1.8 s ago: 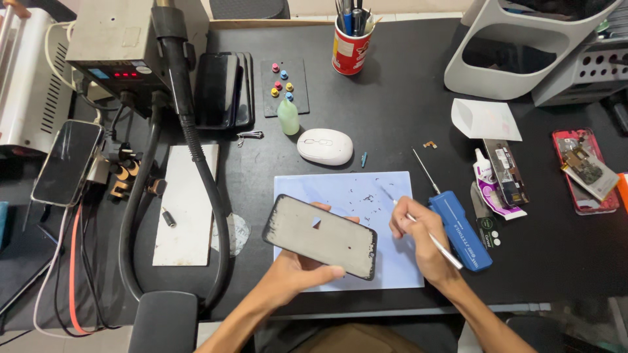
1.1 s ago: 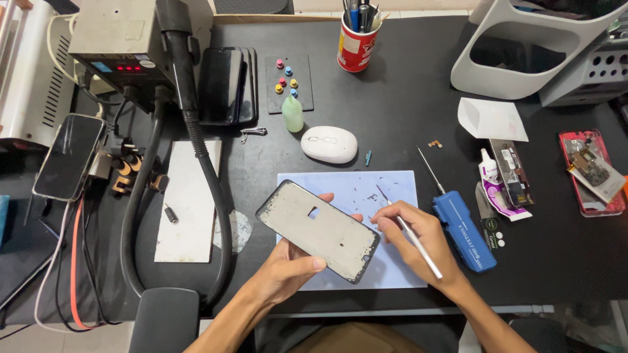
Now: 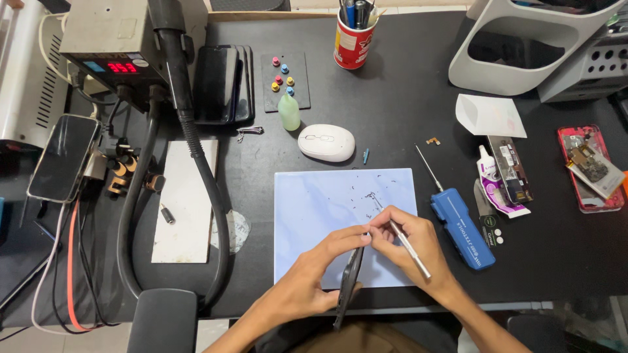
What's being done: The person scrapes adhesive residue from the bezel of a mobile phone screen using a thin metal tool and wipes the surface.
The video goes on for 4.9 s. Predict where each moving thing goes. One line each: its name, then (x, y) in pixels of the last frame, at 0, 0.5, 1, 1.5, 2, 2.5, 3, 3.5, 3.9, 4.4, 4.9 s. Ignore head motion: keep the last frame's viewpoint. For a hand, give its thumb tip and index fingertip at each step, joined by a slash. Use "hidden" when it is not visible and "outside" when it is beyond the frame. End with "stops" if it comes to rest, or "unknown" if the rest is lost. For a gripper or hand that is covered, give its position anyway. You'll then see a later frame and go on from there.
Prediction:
phone frame with grey plate and black bezel: (348, 282) (356, 287) (350, 285) (350, 283) (341, 259) (320, 232) (319, 230) (308, 224) (302, 217) stops
thin silver scraper knife: (403, 239) (399, 244) (400, 245) (400, 248) (419, 238) (410, 238) (410, 232) (403, 234) (387, 280) (379, 281) (371, 280)
left hand: (360, 289)/(369, 238) (357, 295)/(374, 244) (365, 295)/(369, 243) (364, 294)/(367, 240) (358, 292)/(349, 223) (322, 264)/(335, 197) (316, 261)/(330, 195) (314, 228)/(320, 200) (313, 220)/(307, 209) (315, 215)/(303, 199) (313, 215)/(298, 190)
right hand: (371, 234)/(371, 231) (368, 244)/(375, 235) (365, 239)/(380, 236) (369, 235)/(382, 233) (395, 225)/(400, 227) (385, 218)/(391, 228) (378, 221)/(378, 217) (381, 226)/(377, 218) (371, 268)/(373, 259) (362, 269)/(366, 259) (357, 270)/(359, 262)

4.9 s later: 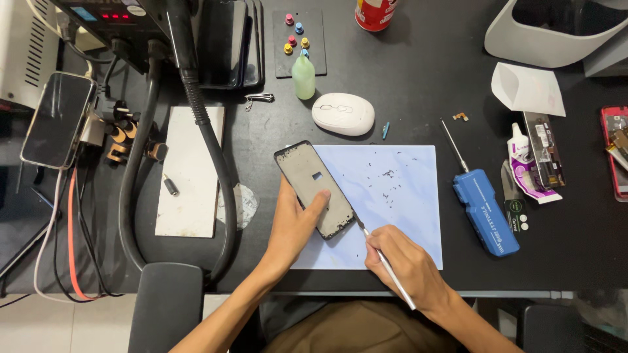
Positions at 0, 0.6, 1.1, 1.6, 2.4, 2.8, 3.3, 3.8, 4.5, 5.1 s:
phone frame with grey plate and black bezel: (315, 189) (316, 189) (316, 189) (327, 198) (323, 196) stops
thin silver scraper knife: (386, 264) (386, 264) (385, 262) (396, 250) (396, 271) (393, 266) (397, 272) (396, 271) (392, 273) (388, 271)
left hand: (325, 192)/(310, 165) (325, 191)/(308, 162) (326, 192)/(310, 163) (336, 202)/(318, 169) (332, 199)/(317, 166) stops
right hand: (370, 252)/(374, 245) (370, 250)/(377, 246) (369, 247)/(374, 244) (379, 236)/(384, 224) (376, 255)/(382, 248) (375, 254)/(377, 246) (378, 253)/(382, 248) (375, 253)/(380, 246) stops

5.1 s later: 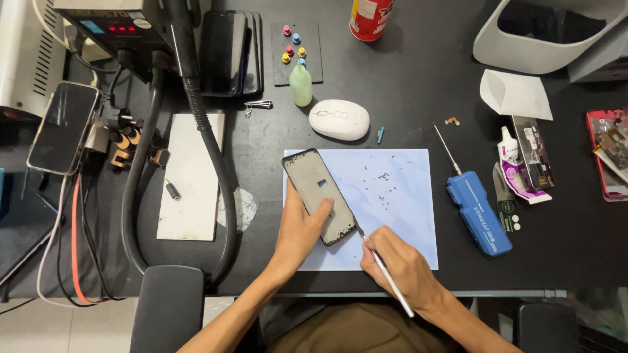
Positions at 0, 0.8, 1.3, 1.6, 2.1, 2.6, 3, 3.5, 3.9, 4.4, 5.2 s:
phone frame with grey plate and black bezel: (320, 197) (320, 199) (319, 199) (317, 196) (318, 197) (316, 196) (315, 198) (315, 198) (332, 209) (327, 205) (326, 204)
thin silver scraper knife: (384, 270) (383, 270) (389, 262) (396, 235) (381, 226) (377, 229) (373, 230) (372, 228) (400, 212) (404, 205) (384, 234)
left hand: (329, 200)/(313, 171) (328, 201)/(312, 171) (327, 200)/(310, 172) (327, 201)/(314, 174) (331, 205)/(314, 176) (330, 202)/(316, 181) (329, 203)/(313, 179) (327, 204)/(312, 176) (341, 209)/(331, 180) (333, 207)/(328, 183) (338, 211)/(323, 178)
right hand: (369, 252)/(371, 248) (364, 252)/(370, 249) (368, 237)/(372, 230) (365, 229)/(369, 214) (355, 216)/(359, 211) (357, 218)/(362, 211) (356, 220)/(362, 216) (354, 217)/(359, 214) (380, 197)/(385, 198) (380, 198)/(384, 186) (358, 225)/(361, 217)

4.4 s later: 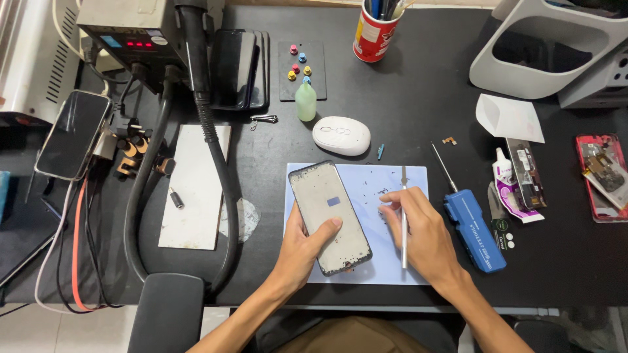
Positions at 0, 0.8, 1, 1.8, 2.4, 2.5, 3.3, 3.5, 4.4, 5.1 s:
thin silver scraper knife: (404, 220) (385, 248) (385, 251) (398, 243) (412, 258) (412, 261) (396, 271) (384, 282) (385, 291) (382, 282)
left hand: (336, 220)/(331, 196) (340, 224)/(326, 191) (342, 226)/(331, 190) (339, 224)/(331, 195) (341, 225)/(337, 196) (343, 226)/(339, 196) (332, 219)/(316, 190) (332, 216)/(315, 192) stops
right hand: (382, 212)/(385, 200) (360, 238)/(362, 230) (363, 242)/(365, 237) (381, 223)/(382, 226) (383, 240)/(374, 259) (382, 247)/(376, 263) (379, 254)/(380, 238) (366, 266)/(369, 256) (367, 270)/(377, 264) (361, 261)/(369, 256)

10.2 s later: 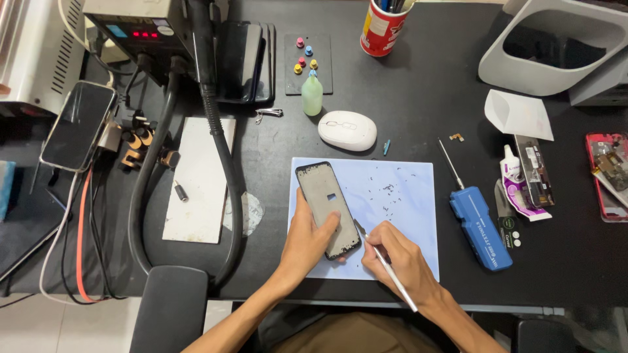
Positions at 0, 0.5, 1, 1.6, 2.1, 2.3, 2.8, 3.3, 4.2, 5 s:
phone frame with grey plate and black bezel: (329, 210) (324, 209) (335, 209) (354, 204) (327, 192) (323, 192) (323, 190) (331, 188) stops
thin silver scraper knife: (386, 266) (380, 261) (473, 222) (448, 229) stops
blue electric glue remover with metal rod: (480, 227) (480, 227) (480, 227) (480, 227) (478, 209) (464, 229) (420, 247) (423, 247) (419, 252) (419, 254)
left hand: (336, 214)/(321, 188) (332, 212)/(319, 186) (345, 212)/(332, 178) (363, 203)/(363, 177) (331, 193)/(330, 168) (328, 190)/(334, 174) (297, 172)/(342, 186) (312, 173)/(341, 176) (313, 173)/(340, 182) (311, 174)/(340, 177)
right hand: (366, 250)/(371, 243) (361, 244)/(364, 235) (441, 222)/(449, 208) (443, 240)/(459, 211) (467, 214)/(481, 181) (487, 209)/(437, 196) (400, 260)/(409, 225) (406, 260)/(419, 228) (403, 268)/(412, 236) (406, 270)/(412, 235)

